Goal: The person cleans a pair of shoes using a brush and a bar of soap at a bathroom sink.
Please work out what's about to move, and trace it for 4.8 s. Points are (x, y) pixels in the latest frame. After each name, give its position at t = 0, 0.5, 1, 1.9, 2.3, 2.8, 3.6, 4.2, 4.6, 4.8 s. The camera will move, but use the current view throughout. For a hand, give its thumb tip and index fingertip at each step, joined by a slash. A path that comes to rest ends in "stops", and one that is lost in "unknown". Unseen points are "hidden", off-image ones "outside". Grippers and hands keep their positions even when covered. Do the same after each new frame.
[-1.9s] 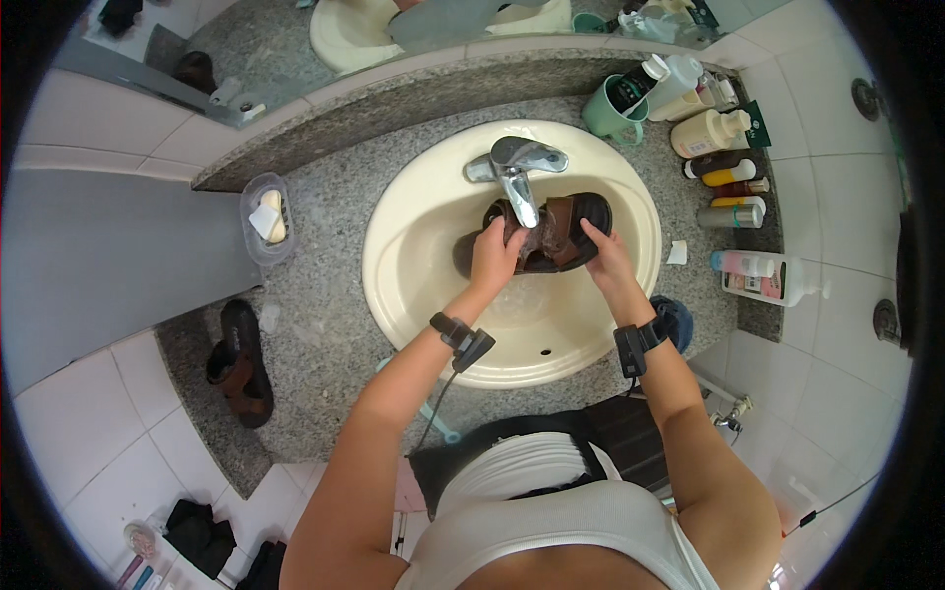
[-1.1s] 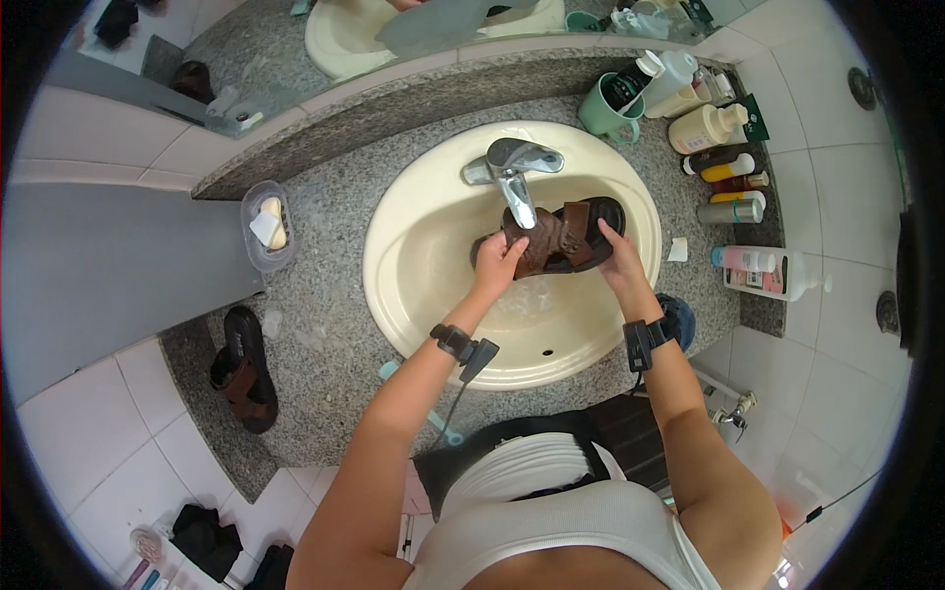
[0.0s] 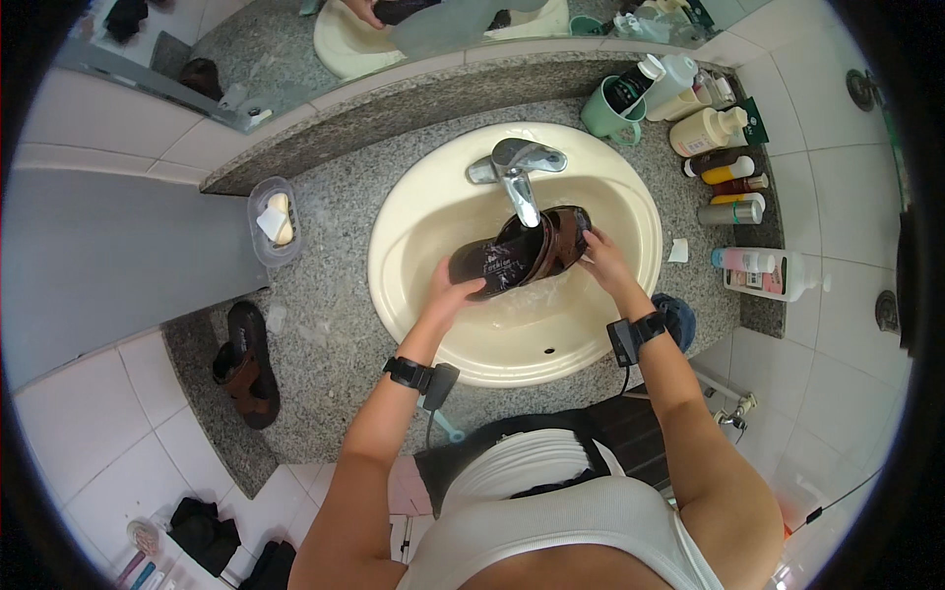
brown leather sandal: (523, 252) (517, 252) (539, 255) (577, 257) (574, 255) (570, 259) (509, 251) (498, 258) (473, 258) (470, 254)
left hand: (484, 281)/(468, 256) (477, 276)/(465, 253) (491, 269)/(491, 244) (520, 230)/(520, 219) (510, 222)/(510, 215) (495, 214)/(500, 219) (469, 266)/(462, 251) (459, 273)/(452, 257) (437, 292)/(429, 275) (433, 289)/(425, 272)
right hand: (584, 231)/(581, 227) (585, 205)/(577, 152) (594, 218)/(605, 215) (638, 250)/(632, 261) (634, 252)/(627, 264) (629, 252)/(624, 265) (571, 236)/(565, 223) (583, 250)/(575, 219) (548, 261)/(538, 223) (534, 261)/(517, 224)

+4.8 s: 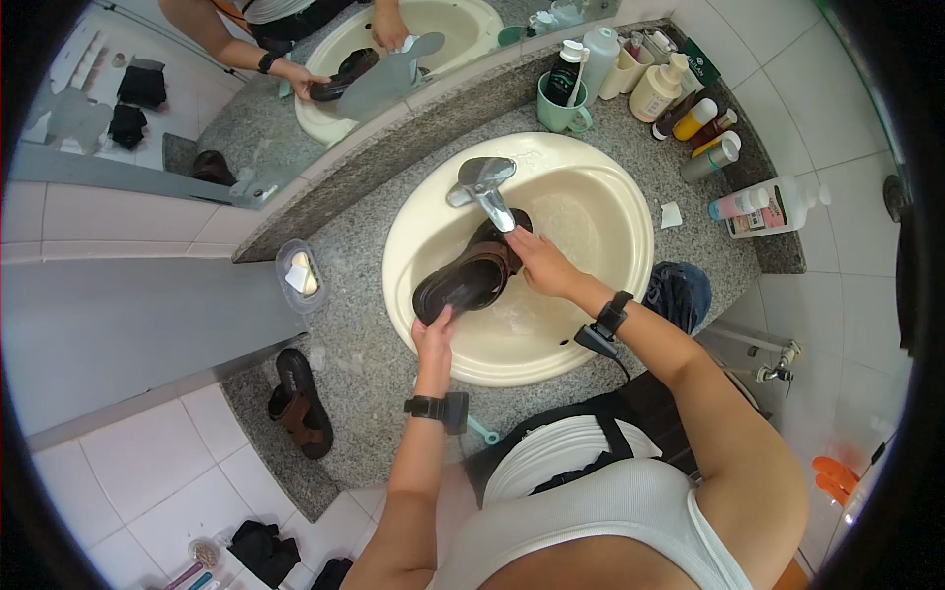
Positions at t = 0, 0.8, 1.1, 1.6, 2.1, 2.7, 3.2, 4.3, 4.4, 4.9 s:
brown leather sandal: (474, 270) (475, 284) (464, 295) (446, 309) (450, 345) (419, 325) (352, 397) (383, 387) stops
light blue scrub brush: (478, 426) (478, 426) (478, 426) (478, 426) (478, 426) (478, 426) (478, 426) (443, 396) (449, 390) (530, 317)
left hand: (447, 307)/(438, 295) (443, 327)/(433, 313) (433, 340)/(423, 326) (418, 353)/(401, 341) (421, 404)/(424, 382) (398, 387)/(400, 372) (361, 451)/(360, 434) (376, 441)/(378, 430) (375, 444)/(376, 431) (389, 445)/(380, 452)
right hand: (532, 262)/(508, 233) (561, 250)/(547, 207) (550, 207)/(515, 163) (562, 223)/(535, 185) (591, 294)/(569, 258) (585, 332)/(563, 301) (485, 393)/(462, 375) (489, 399)/(482, 380) (492, 391)/(496, 378) (560, 323)/(576, 321)

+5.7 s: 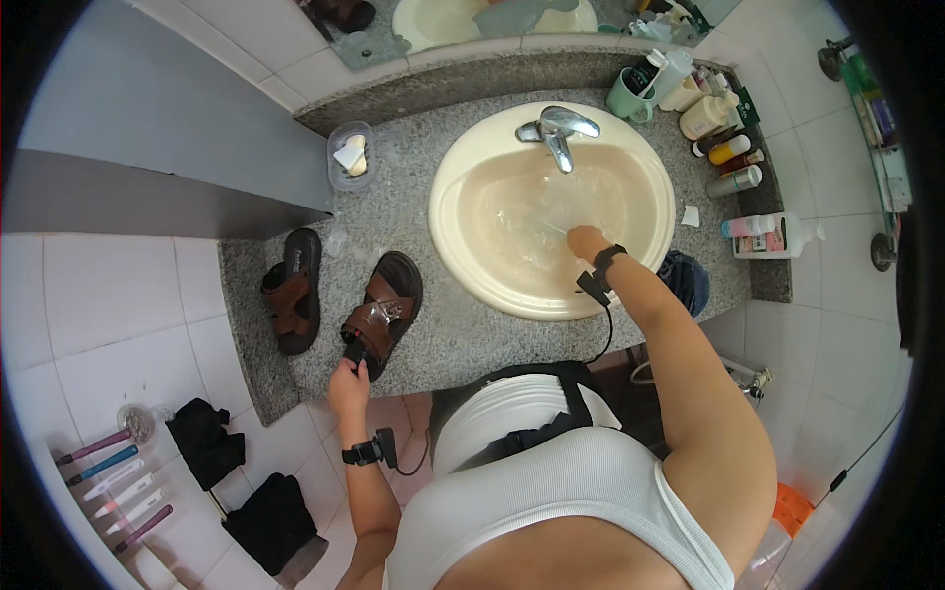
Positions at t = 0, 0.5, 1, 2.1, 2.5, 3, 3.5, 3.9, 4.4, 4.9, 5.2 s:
brown leather sandal: (382, 313) (385, 307) (387, 311) (420, 307) stops
light blue scrub brush: (558, 227) (558, 238) (566, 222) (562, 270) (579, 268) (560, 253) (560, 257) (559, 255) (551, 263) (556, 252) (581, 267)
cream bar of soap: (356, 153) (356, 153) (356, 153) (356, 153) (357, 147) (357, 147) (355, 150) (354, 151) (336, 203) (402, 283) (470, 271)
left hand: (362, 364)/(350, 370) (371, 354)/(360, 350) (389, 345)/(379, 359) (369, 193)/(366, 179) (364, 163)/(352, 153) (356, 158)/(356, 152) (365, 162)/(355, 159) (365, 163)/(347, 152) (332, 197)/(341, 182) (387, 262)/(411, 246) (453, 245)/(478, 236)
right hand: (571, 246)/(573, 248) (577, 251)/(580, 254) (583, 240)/(579, 252) (589, 285)/(578, 262) (606, 289)/(597, 265) (591, 276)/(582, 254) (592, 280)/(583, 257) (587, 277)/(579, 257) (569, 276)/(563, 265) (568, 269)/(557, 256) (600, 276)/(592, 257)

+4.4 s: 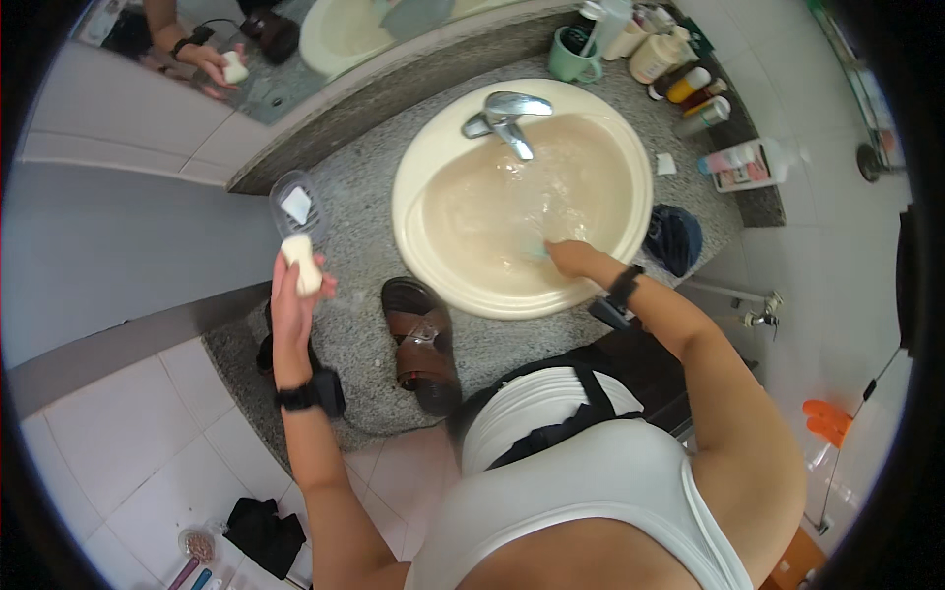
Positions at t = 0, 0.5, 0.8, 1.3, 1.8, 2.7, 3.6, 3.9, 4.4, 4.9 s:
light blue scrub brush: (537, 251) (537, 237) (566, 246) (568, 262) (552, 257) (586, 207) (634, 244) stops
cream bar of soap: (301, 264) (394, 335) (459, 300) (522, 239) (507, 246) (489, 263) (498, 268) (520, 252) (531, 220) (536, 223)
left hand: (295, 261)/(299, 239) (372, 319)/(391, 292) (434, 279)/(457, 261) (501, 216)/(518, 207) (495, 223)/(512, 212) (495, 241)/(499, 234) (512, 254)/(518, 260) (531, 254)/(526, 255) (503, 313)/(498, 329) (423, 391)/(414, 395)
right hand: (559, 257)/(550, 247) (556, 252)/(541, 240) (591, 252)/(577, 234) (607, 295)/(585, 263) (596, 277)/(571, 254) (608, 235)/(590, 216) (647, 270)/(652, 253) (611, 268)/(600, 250) (512, 223)/(515, 225) (531, 220)/(531, 205)

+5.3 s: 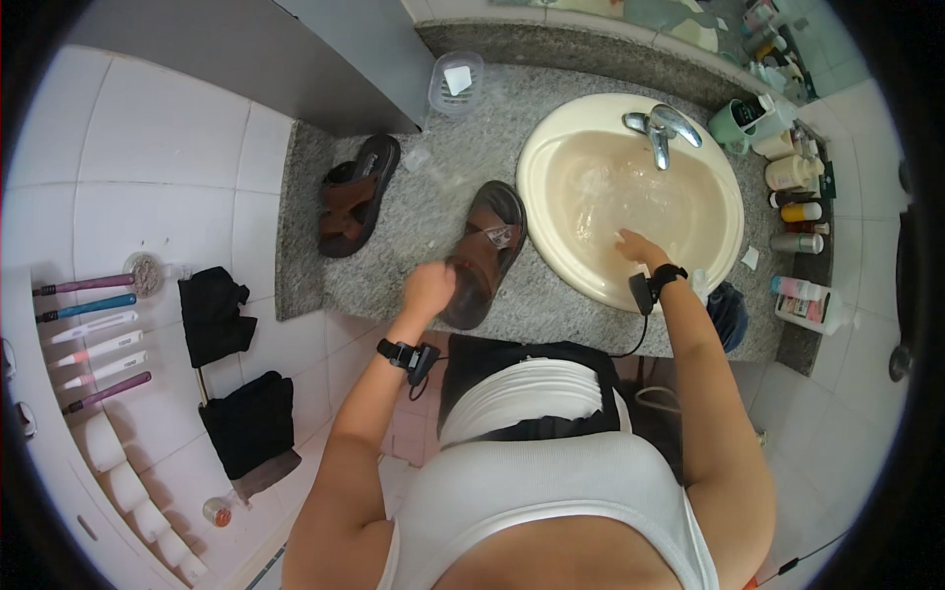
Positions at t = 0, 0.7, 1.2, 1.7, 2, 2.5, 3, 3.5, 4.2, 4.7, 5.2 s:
brown leather sandal: (483, 254) (490, 258) (497, 253) (507, 260) (500, 260) (504, 263) (506, 263) (503, 264) (506, 266) (494, 273) (494, 273)
cream bar of soap: (620, 237) (517, 252) hidden hidden hidden hidden hidden hidden (573, 326) (515, 275) (494, 252)
left hand: (451, 267)/(442, 277) (476, 279)/(463, 271) (499, 290)/(487, 276) (459, 272)/(475, 221) (470, 270)/(486, 214) (472, 271)/(491, 219) (473, 273)/(490, 220) (471, 274)/(491, 221) (468, 273)/(489, 219) (493, 266)/(519, 280) (494, 246)/(512, 241)
right hand: (617, 240)/(623, 222) (524, 267)/(517, 237) (516, 304)/(517, 275) (515, 294)/(511, 273) (483, 260)/(480, 248) (499, 275)/(495, 256) (505, 277)/(501, 258) (509, 285)/(507, 264) (571, 347)/(572, 310) (514, 302)/(535, 255) (679, 322)/(699, 299)

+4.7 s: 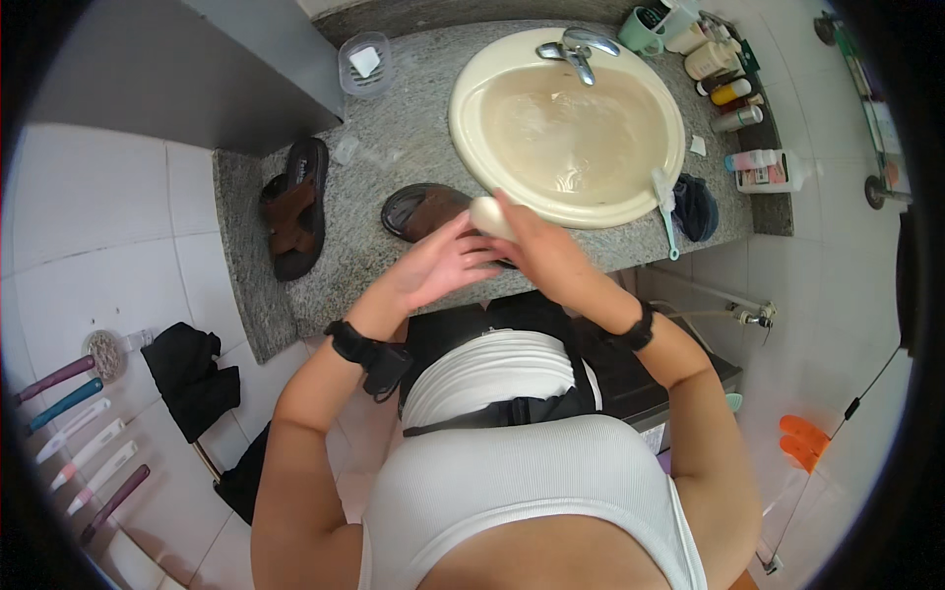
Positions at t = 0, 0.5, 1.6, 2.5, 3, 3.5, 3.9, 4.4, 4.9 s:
light blue scrub brush: (666, 209) (666, 198) (605, 168) (507, 186) (533, 143) (508, 189) (505, 166) (524, 129) (502, 185)
cream bar of soap: (490, 218) (460, 204) (462, 195) (478, 187) (484, 189) (476, 173) stops
left hand: (465, 216)/(495, 224) (459, 197)/(474, 188) (450, 156)/(477, 165) (458, 154)/(492, 155) (474, 154)/(502, 151) (459, 146)/(489, 142) (459, 141)/(493, 133) (465, 148)/(500, 143) (463, 148)/(495, 143)
right hand: (498, 246)/(505, 190) (655, 227)/(667, 200) (617, 189)/(616, 163) (537, 216)/(510, 188) (556, 170)/(538, 136) (540, 223)/(512, 193) (538, 201)/(510, 168) (549, 170)/(529, 131) (539, 219)/(509, 187)

